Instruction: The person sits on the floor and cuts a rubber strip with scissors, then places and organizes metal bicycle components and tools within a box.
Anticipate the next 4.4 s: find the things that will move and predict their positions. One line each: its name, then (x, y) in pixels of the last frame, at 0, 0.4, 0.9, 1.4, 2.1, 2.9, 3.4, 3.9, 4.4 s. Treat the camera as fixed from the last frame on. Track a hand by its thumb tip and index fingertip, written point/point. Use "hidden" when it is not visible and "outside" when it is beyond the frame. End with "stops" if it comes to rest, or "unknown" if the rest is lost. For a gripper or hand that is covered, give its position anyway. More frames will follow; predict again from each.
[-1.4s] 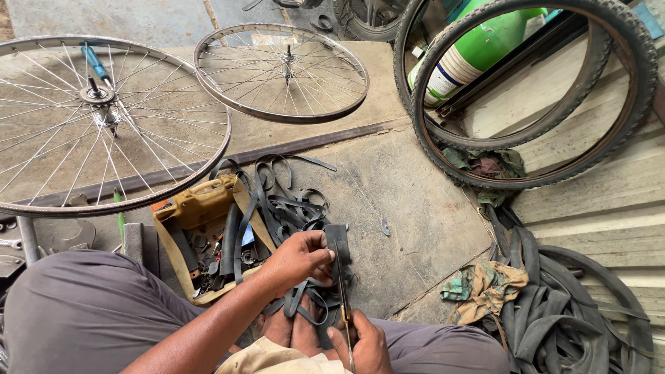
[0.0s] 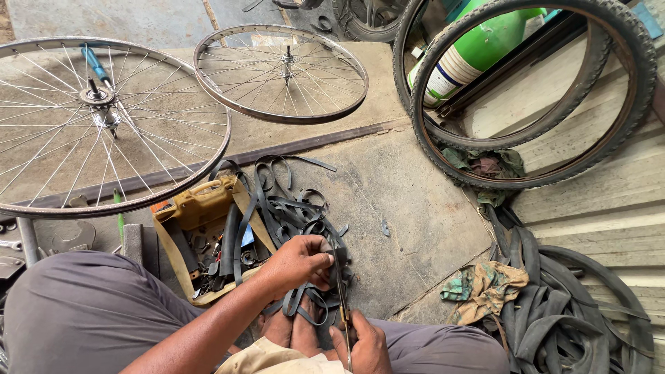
large brass-handled scissors: (344, 312) (356, 304) (401, 276) (400, 278) (410, 275) (437, 242) (459, 231) (473, 170) (412, 134)
wide dark rubber strip: (337, 255) (332, 264) (332, 264) (343, 269) (414, 278) (490, 344) (477, 331) (447, 256) (393, 275)
thin dark rubber strip: hidden (308, 270) (328, 154) (312, 158) stops
left hand: (331, 259)/(331, 264) (319, 242)/(319, 247) (333, 72)/(329, 73) (347, 290)/(348, 282) (365, 264)/(351, 257) (400, 293)/(425, 227) (392, 304)/(394, 260) (343, 263)/(340, 247) (353, 289)/(373, 268)
right hand: (333, 330)/(344, 326) (342, 316)/(354, 312) (383, 296)/(392, 302) (383, 292)/(396, 298) (392, 289)/(410, 285) (414, 273)/(429, 244) (437, 258)/(454, 231) (462, 192)/(481, 170) (411, 161)/(423, 143)

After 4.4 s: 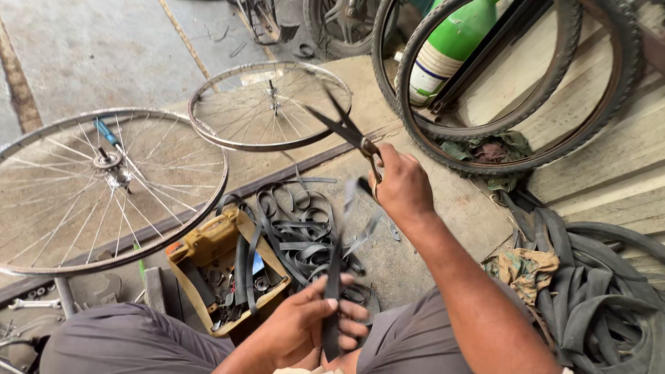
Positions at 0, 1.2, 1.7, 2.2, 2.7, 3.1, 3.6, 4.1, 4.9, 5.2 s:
large brass-handled scissors: (365, 145) (366, 194) (375, 258) (351, 315) (350, 317) (350, 319) stops
wide dark rubber strip: (334, 278) (325, 269) (338, 266) (333, 245) (332, 246) (330, 247) (329, 246) (333, 254) stops
left hand: (332, 299)/(352, 276) (328, 282)/(331, 254) (336, 268)/(343, 249) (333, 256)/(337, 228) (332, 257)/(338, 237) (332, 258)/(339, 237) (332, 257)/(338, 236) (336, 276)/(345, 242) stops
right hand: (370, 170)/(377, 152) (353, 214)/(368, 207) (355, 287)/(357, 270) (338, 352)/(345, 332) (333, 350)/(347, 335) (333, 350)/(347, 339) (339, 347)/(352, 341) (341, 346)/(351, 337) (342, 349)/(352, 332) (338, 349)/(347, 324)

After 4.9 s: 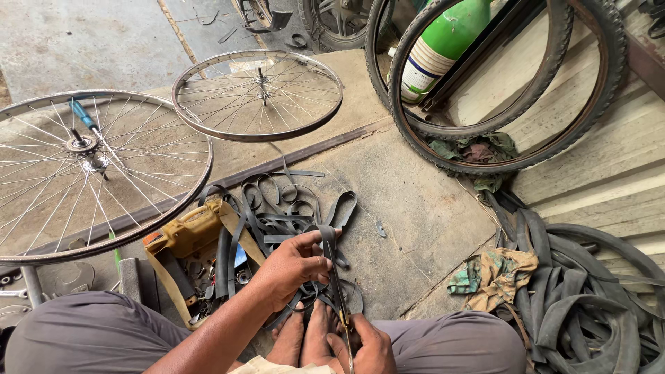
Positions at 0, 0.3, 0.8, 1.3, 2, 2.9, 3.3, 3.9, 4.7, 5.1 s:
left hand: (328, 266)/(338, 233) (328, 268)/(340, 235) (325, 250)/(333, 232) (329, 266)/(340, 235) (330, 267)/(341, 237) (325, 257)/(336, 232) (329, 271)/(341, 235) (326, 271)/(339, 237) (326, 261)/(334, 231) (327, 270)/(340, 235)

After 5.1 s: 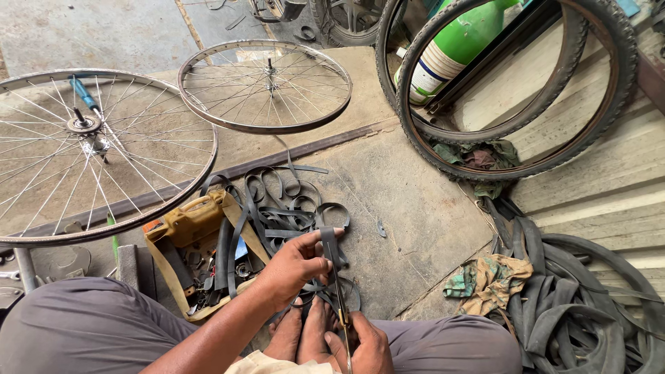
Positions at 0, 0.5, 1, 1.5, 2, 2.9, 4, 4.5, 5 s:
wide dark rubber strip: (329, 244) (325, 244) (317, 236) (320, 242) (318, 242) (316, 242) (316, 244) (319, 246) (323, 250)
left hand: (329, 268)/(342, 234) (324, 264)/(337, 235) (318, 256)/(329, 228) (321, 258)/(330, 231) (319, 264)/(330, 232) (320, 264)/(330, 234) (318, 262)/(326, 232) (321, 271)/(332, 237) (325, 272)/(336, 240)

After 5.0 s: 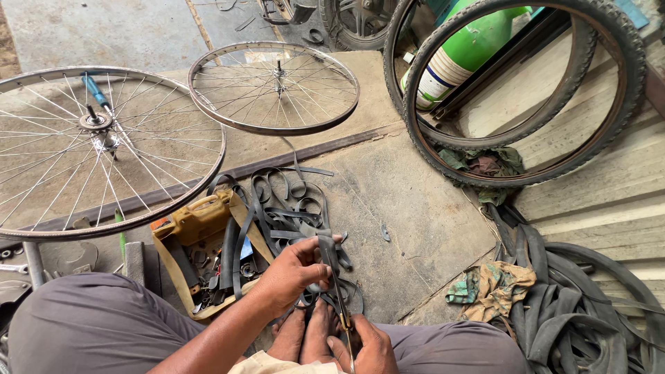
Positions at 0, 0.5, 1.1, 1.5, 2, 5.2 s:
wide dark rubber strip: (327, 250) (325, 248) (318, 240) (326, 248) (326, 247) hidden
left hand: (329, 273)/(340, 241) (326, 266)/(336, 241) (319, 255)/(329, 232) (327, 271)/(338, 240) (328, 270)/(339, 242) (309, 271)/(310, 241)
right hand: (332, 338)/(340, 318) (332, 339)/(340, 318) (335, 340)/(341, 323) (333, 337)/(342, 324) (332, 340)/(341, 324) (272, 309)/(277, 290)

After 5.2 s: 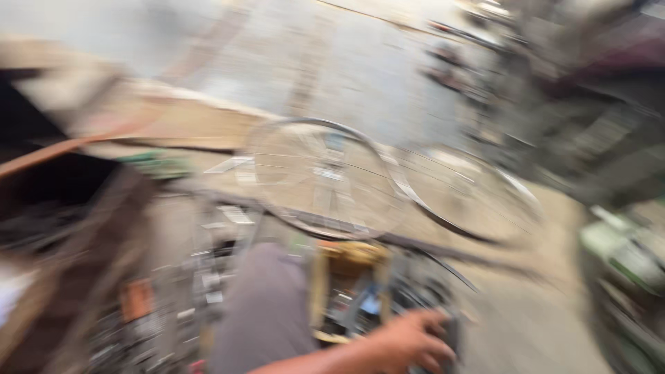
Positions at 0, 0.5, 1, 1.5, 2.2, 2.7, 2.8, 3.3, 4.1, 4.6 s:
wide dark rubber strip: hidden (488, 359) (480, 354) (477, 349) (481, 360) (476, 347) (479, 357) (474, 351) (479, 367) (470, 352)
left hand: (445, 355)/(452, 329) outside/(496, 346) (474, 369)/(494, 352) (473, 364)/(490, 343) outside/(496, 361) (473, 364)/(492, 348) outside/(495, 355) (471, 362)/(491, 351) outside/(493, 367) (468, 364)/(486, 352)
right hand: (387, 365)/(395, 351) outside outside outside outside outside outside outside outside outside

